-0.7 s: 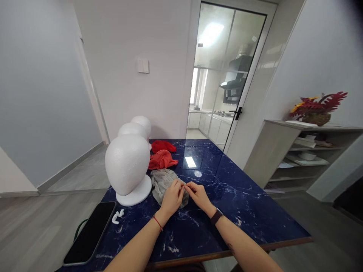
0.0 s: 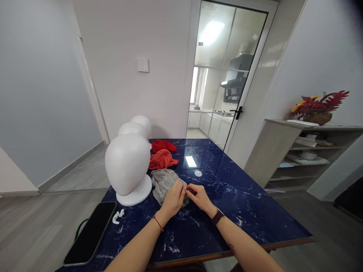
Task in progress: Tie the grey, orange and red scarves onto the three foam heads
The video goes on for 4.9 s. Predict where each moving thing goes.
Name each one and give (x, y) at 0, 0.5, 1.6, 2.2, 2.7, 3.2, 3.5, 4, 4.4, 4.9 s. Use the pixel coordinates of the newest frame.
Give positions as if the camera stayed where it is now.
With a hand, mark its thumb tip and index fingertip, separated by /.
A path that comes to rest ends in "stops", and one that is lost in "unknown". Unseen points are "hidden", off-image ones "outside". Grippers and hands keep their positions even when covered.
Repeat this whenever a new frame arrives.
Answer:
grey scarf: (166, 185) (166, 185) (166, 185) (166, 185) (166, 185) (167, 182) (188, 180) (230, 181) (225, 178) (222, 176)
white foam head: (128, 167) (128, 167) (128, 167) (128, 167) (128, 166) (129, 167) (128, 167) (149, 160) (179, 160) (177, 161)
left hand: (185, 187)/(186, 193) (185, 188)/(186, 193) (185, 188)/(186, 193) (180, 190)/(181, 194) (134, 194)/(109, 186) (139, 188)/(121, 181) (139, 186)/(130, 181) (163, 182)/(153, 176) (180, 180)/(166, 168) (179, 180)/(168, 170)
right hand: (185, 191)/(186, 194) (184, 191)/(186, 195) (185, 191)/(186, 195) (186, 187)/(187, 192) (183, 185)/(184, 181) (165, 196)/(165, 181) (193, 176)/(191, 172) (228, 172)/(228, 171) (219, 175)/(217, 173) (219, 175)/(216, 172)

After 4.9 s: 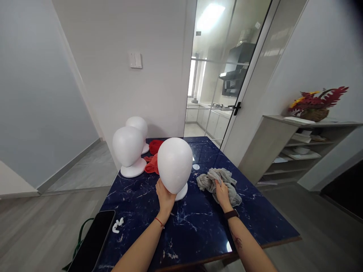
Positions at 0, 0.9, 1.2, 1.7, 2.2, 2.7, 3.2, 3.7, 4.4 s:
grey scarf: (219, 183) (218, 184) (218, 183) (218, 184) (218, 183) (218, 184) (218, 183) (219, 184) (223, 190)
right hand: (216, 179)/(213, 175) (216, 179)/(213, 175) (216, 179)/(214, 175) (217, 179)/(214, 175) (217, 179)/(214, 175) (217, 179)/(214, 175) (217, 179)/(214, 175) (217, 179)/(214, 176) (218, 194)/(218, 185)

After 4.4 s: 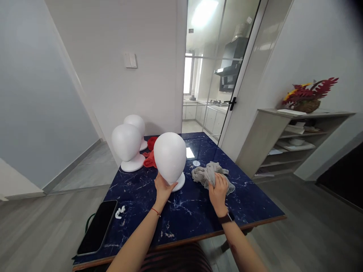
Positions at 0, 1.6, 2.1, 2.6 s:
grey scarf: (212, 175) (190, 203) (196, 199) (226, 194)
left hand: (175, 182)/(162, 169) (148, 207)/(150, 203) (152, 239)/(159, 225) (213, 172)/(226, 171)
right hand: (210, 181)/(210, 174) (226, 183)/(228, 180) unknown

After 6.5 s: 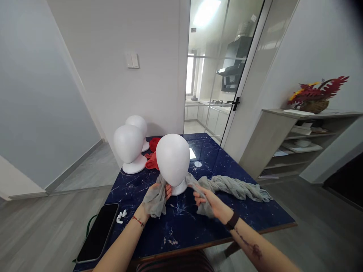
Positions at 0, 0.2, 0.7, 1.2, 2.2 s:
grey scarf: (209, 189) (202, 194) (201, 204) (202, 207) (204, 206)
left hand: (162, 186)/(166, 183) (168, 188)/(173, 188) (171, 187)/(175, 188) (172, 196)/(169, 199) (170, 195)/(174, 190)
right hand: (195, 185)/(192, 187) (178, 197)/(176, 201) (172, 250)/(177, 233) (164, 193)/(162, 196) (179, 212)/(176, 210)

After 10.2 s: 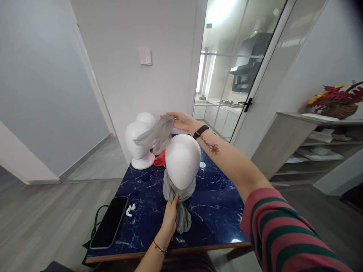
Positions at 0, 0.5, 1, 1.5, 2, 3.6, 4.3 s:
grey scarf: (175, 190) (170, 189) (165, 190) (167, 190) (178, 194) (179, 210) (180, 208)
left hand: (178, 193)/(177, 192) (177, 194)/(177, 193) (177, 194)/(176, 191) (177, 194)/(178, 191) (178, 194)/(178, 192) (169, 198)/(174, 198) (183, 213)/(180, 221)
right hand: (166, 114)/(163, 118) (160, 121)/(151, 120) (155, 102)/(154, 106) (158, 123)/(155, 116) (205, 116)/(203, 120) unknown

